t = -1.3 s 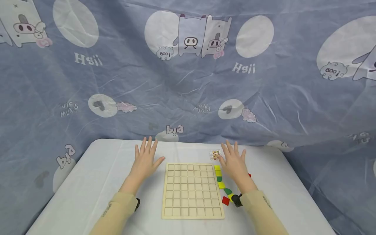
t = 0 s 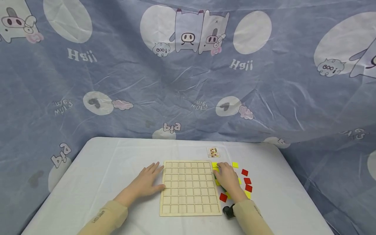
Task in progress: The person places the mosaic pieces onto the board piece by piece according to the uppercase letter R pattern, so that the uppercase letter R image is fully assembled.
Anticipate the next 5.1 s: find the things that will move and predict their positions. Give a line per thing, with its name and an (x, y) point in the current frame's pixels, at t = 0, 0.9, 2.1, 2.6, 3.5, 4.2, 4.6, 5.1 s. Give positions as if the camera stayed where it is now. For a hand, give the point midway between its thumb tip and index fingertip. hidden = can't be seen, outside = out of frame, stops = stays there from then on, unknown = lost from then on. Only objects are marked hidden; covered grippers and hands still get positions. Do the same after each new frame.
yellow square tile: hidden (216, 169) (216, 167) (189, 168) (181, 171) stops
left hand: (168, 177) (169, 186) stops
right hand: (220, 168) (220, 169) (220, 167) (194, 167) (185, 170) (199, 164) (227, 162) (228, 166)

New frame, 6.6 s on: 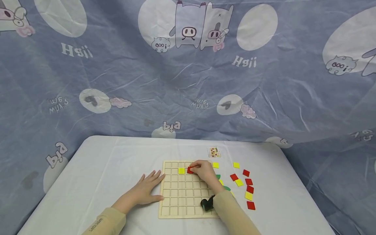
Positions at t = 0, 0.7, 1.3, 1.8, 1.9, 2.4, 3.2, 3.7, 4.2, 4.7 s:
yellow square tile: (216, 165) (216, 165) (216, 165) (216, 165) (216, 165) (218, 167) (197, 168) stops
right hand: (194, 168) (192, 170) (218, 161) (220, 165) (220, 166) (222, 168) (201, 168) (199, 170) (209, 162) (222, 174)

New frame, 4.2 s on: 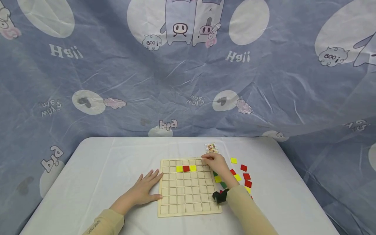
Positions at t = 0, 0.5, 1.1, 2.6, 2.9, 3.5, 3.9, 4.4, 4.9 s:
green quarter-circle tile: (215, 174) (215, 174) (217, 175) (199, 167) stops
right hand: (206, 159) (220, 170) (219, 177) (201, 165) (202, 166) (202, 168) (208, 166) (234, 171) (233, 174)

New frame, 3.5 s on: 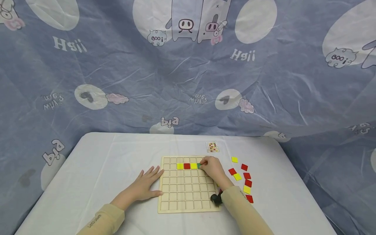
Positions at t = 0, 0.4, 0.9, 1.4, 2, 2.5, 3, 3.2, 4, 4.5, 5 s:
red square tile: (232, 172) (232, 172) (232, 172) (231, 171) (216, 166) (203, 172) stops
green quarter-circle tile: (225, 186) (225, 186) (225, 186) (225, 186) (225, 186) (225, 186) (225, 187) (225, 187) (225, 187) (226, 190) (219, 179)
right hand: (204, 166) (209, 164) (235, 170) (234, 173) (220, 167) (207, 170) (205, 172) (205, 172) (230, 188) (230, 192) (220, 181)

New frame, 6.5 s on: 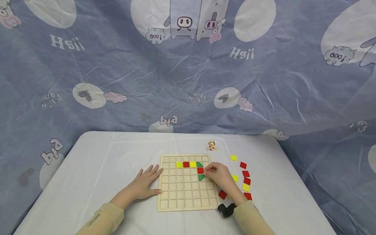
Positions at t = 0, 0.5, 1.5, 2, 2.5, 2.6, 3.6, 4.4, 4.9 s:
yellow square tile: (219, 181) (219, 181) (219, 180) (206, 172) (194, 178) stops
red square tile: (223, 195) (223, 195) (223, 195) (223, 195) (223, 195) (223, 195) (223, 195) (223, 193) (209, 176)
right hand: (209, 173) (224, 177) (222, 181) (209, 173) (198, 176) (198, 176) (221, 187) (224, 194) (210, 179)

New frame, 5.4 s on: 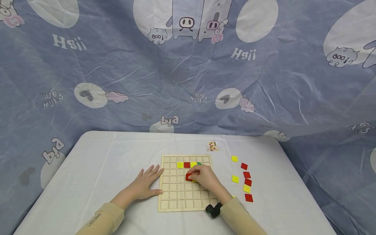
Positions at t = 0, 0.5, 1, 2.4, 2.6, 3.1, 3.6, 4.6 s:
yellow square tile: (236, 179) (236, 179) (236, 179) (236, 179) (236, 179) (217, 176) (186, 176) (181, 180)
right hand: (192, 176) (191, 178) (200, 171) (236, 181) (236, 180) (220, 176) (190, 175) (192, 176)

